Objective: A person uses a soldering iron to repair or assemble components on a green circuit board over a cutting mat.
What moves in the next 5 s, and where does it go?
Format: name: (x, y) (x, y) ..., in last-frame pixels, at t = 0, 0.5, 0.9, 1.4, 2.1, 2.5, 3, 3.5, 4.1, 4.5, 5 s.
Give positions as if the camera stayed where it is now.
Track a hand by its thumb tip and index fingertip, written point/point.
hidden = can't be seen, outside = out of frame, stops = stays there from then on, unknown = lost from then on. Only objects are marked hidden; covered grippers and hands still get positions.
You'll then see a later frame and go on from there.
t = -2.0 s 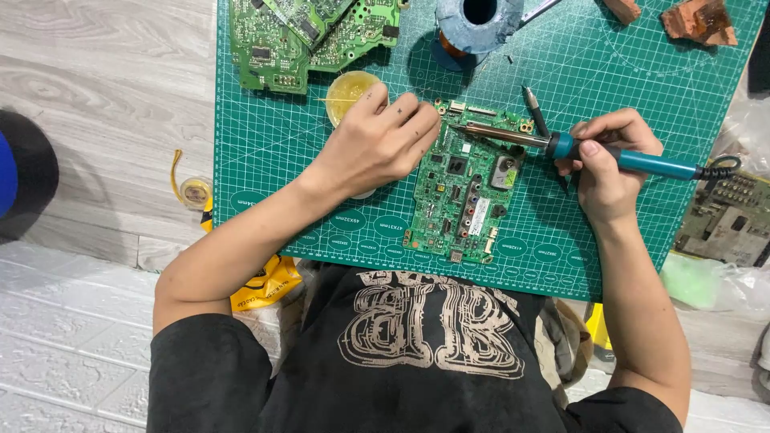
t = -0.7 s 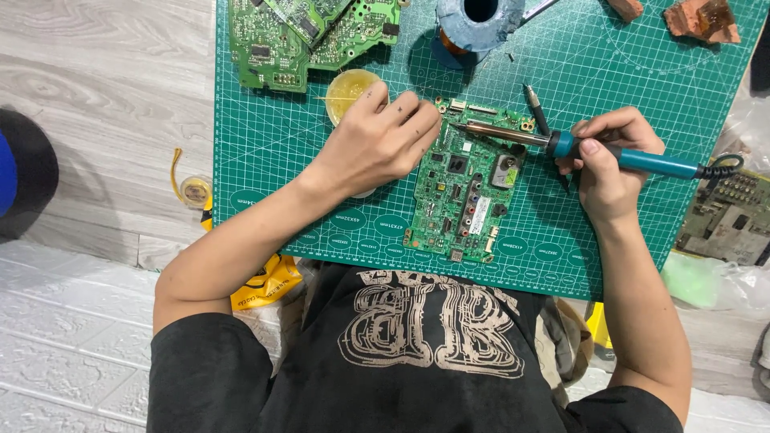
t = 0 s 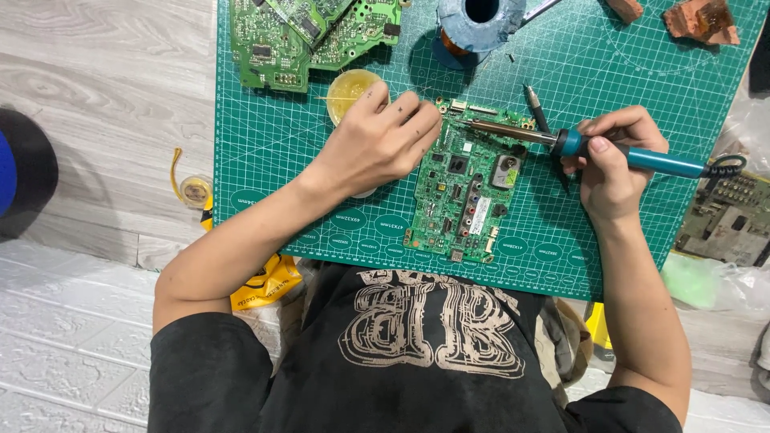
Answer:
teal-handled soldering iron: (569, 143) (571, 142) (576, 141) (579, 141) (595, 136) (596, 134) (597, 134) (587, 140) (563, 145) stops
thin solder wire: (446, 119) (445, 118) (430, 111) (430, 115) (433, 111) (441, 113) (441, 117) (443, 121) stops
left hand: (429, 114)/(428, 114) (428, 114)/(427, 115) (408, 96)/(417, 96) (410, 100)/(418, 105) (417, 95)/(415, 101) (430, 100)/(427, 102) (427, 103)/(422, 110) (428, 104)/(419, 116) (427, 102)/(417, 116) (429, 102)/(422, 114) (431, 105)/(424, 115)
right hand: (595, 136)/(593, 132) (598, 136)/(597, 130) (603, 134)/(600, 130) (609, 134)/(604, 132) (628, 131)/(622, 129) (628, 131)/(623, 127) (627, 130)/(623, 125) (616, 134)/(613, 131) (587, 138)/(587, 132) (592, 137)/(591, 132) (593, 137)/(592, 132)

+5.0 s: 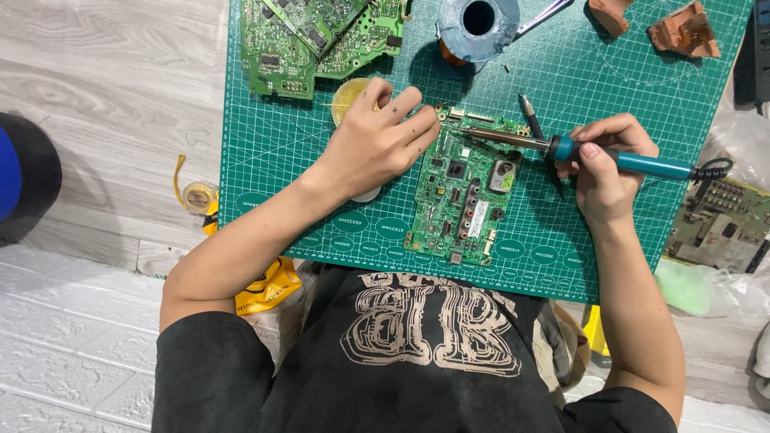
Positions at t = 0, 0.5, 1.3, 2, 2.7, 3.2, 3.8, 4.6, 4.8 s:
teal-handled soldering iron: (562, 148) (595, 138) (697, 72) (657, 57) (651, 53) stops
metal nail clipper: (545, 13) (545, 13) (545, 13) (545, 13) (545, 13) (551, 44) (548, 62) (531, 131) (531, 129)
right hand: (585, 142)/(584, 138) (621, 135)/(628, 131) (743, 91)/(697, 82) (690, 80)/(644, 75) (582, 83)/(571, 85) (574, 87)/(547, 72) (549, 76)/(585, 53) (533, 158)/(547, 154) (527, 157)/(542, 151)

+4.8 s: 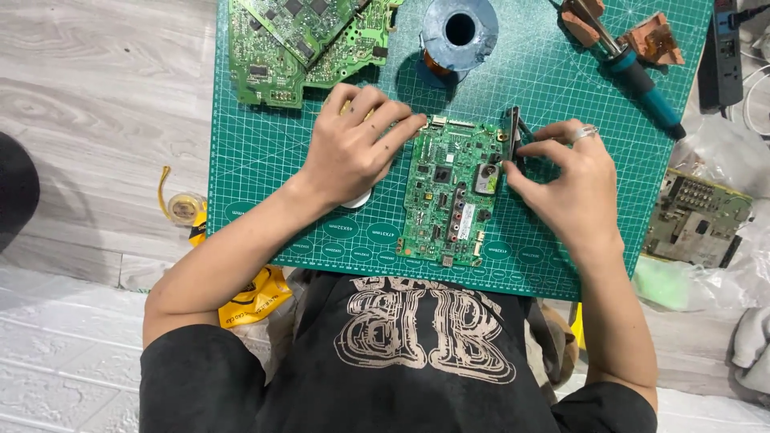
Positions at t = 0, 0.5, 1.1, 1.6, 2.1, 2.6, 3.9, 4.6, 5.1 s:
metal nail clipper: (514, 132) (520, 134) (561, 143) (509, 142) (445, 144) (437, 136) (419, 109) (420, 108) (423, 116)
thin solder wire: (431, 127) (428, 125) (426, 128) (421, 129) (419, 130) (416, 129) (409, 119) stops
left hand: (418, 120)/(412, 122) (408, 116)/(419, 111) (409, 118)/(413, 121) (395, 123)/(408, 121) (401, 124)/(401, 124) (399, 124)/(399, 124) (398, 116)/(392, 117) stops
right hand: (510, 159)/(524, 153) (537, 152)/(550, 139) (545, 156)/(602, 89) (492, 162)/(519, 121) (432, 159)/(452, 106) (430, 152)/(448, 94) (408, 133)/(408, 84) (409, 131)/(410, 87) (411, 139)/(410, 71)

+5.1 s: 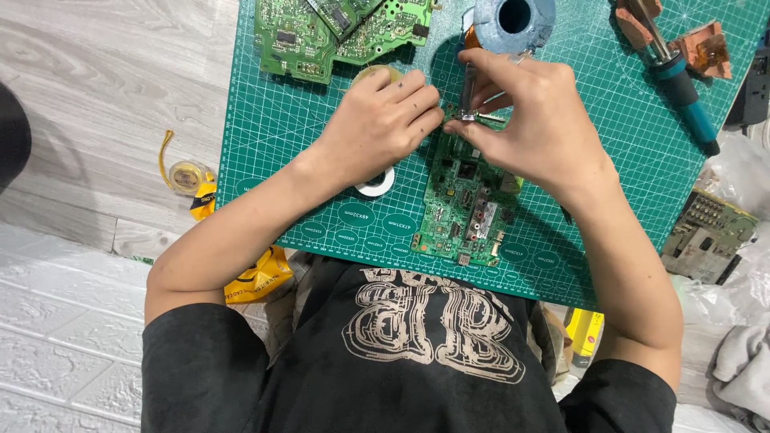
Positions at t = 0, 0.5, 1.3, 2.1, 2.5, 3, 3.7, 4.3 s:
metal nail clipper: (470, 108) (489, 113) (559, 160) (656, 133) (672, 130) (659, 135) (545, 161) (545, 160)
thin solder wire: (449, 111) (448, 107) (458, 102) (490, 128) (517, 119) (511, 120) (501, 129) (501, 129)
left hand: (435, 106)/(427, 109) (431, 97)/(430, 107) (450, 107)/(447, 108) (427, 129)/(481, 127) (482, 137)/(499, 129) (473, 127)/(496, 119) (479, 132)/(483, 127) (480, 135)/(481, 132)
right hand: (448, 130)/(459, 56) (469, 133)/(485, 58) (550, 165)/(611, 140) (641, 136)/(736, 125) (659, 134)/(753, 125) (651, 135)/(730, 128) (531, 167)/(596, 144) (534, 166)/(593, 147)

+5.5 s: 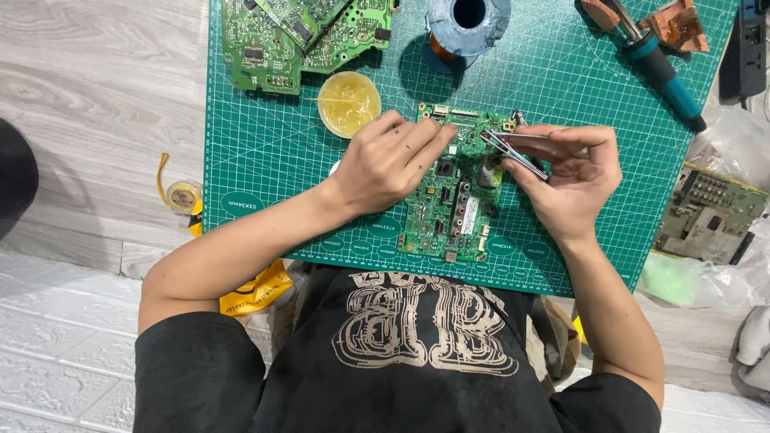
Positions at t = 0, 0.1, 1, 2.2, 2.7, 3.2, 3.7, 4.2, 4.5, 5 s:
metal nail clipper: (515, 153) (515, 153) (516, 138) (556, 111) (584, 117) (572, 124) (574, 108) (589, 100) (605, 103) (566, 104)
thin solder wire: (466, 127) (466, 127) (461, 123) (431, 94) (434, 90) (440, 96) (439, 97) (444, 100) (450, 102) (410, 77)
left hand: (442, 135)/(449, 132) (442, 135)/(450, 132) (436, 125)/(443, 124) (408, 84)/(415, 86) (407, 85)/(419, 84) (411, 89)/(427, 85) (411, 89)/(423, 88) (425, 95)/(432, 91) (408, 99)/(435, 94) (386, 91)/(383, 81)
right hand: (505, 158)/(555, 135) (505, 158)/(554, 136) (508, 144)/(546, 126) (551, 114)/(604, 100) (580, 119)/(635, 96) (569, 127)/(622, 108) (602, 105)/(602, 90) (600, 113)/(641, 74) (601, 108)/(651, 80) (560, 119)/(596, 102)

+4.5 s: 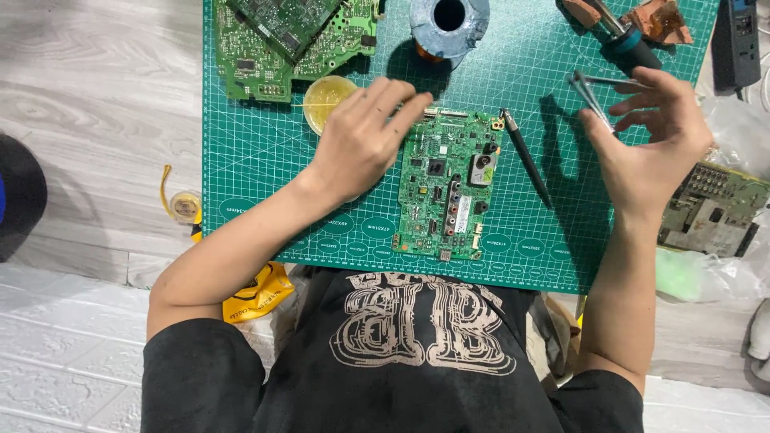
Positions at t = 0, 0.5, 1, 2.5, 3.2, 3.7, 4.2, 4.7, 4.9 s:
teal-handled soldering iron: (624, 40) (624, 40) (624, 40) (697, 83) (738, 79) (733, 78) (731, 78) (674, 90) (623, 119)
metal nail clipper: (592, 97) (555, 101) (558, 110) stops
thin solder wire: (437, 102) (396, 79) (355, 77) (399, 105) (493, 89) (489, 70) (494, 54) (453, 124) (419, 126)
left hand: (396, 101)/(422, 95) (373, 94)/(371, 84) (326, 74)/(333, 85) (377, 97)/(373, 105) (493, 135)/(492, 121) (516, 122)/(492, 132) (510, 104)/(498, 110) (438, 124)/(438, 126) (415, 117)/(399, 128)
right hand: (586, 103)/(633, 73) (547, 115)/(581, 97) (659, 91)/(686, 70) (736, 76)/(735, 76) (769, 93)/(753, 86) (769, 91)/(752, 87) (762, 87)/(759, 96) (711, 91)/(697, 83) (647, 106)/(649, 119)

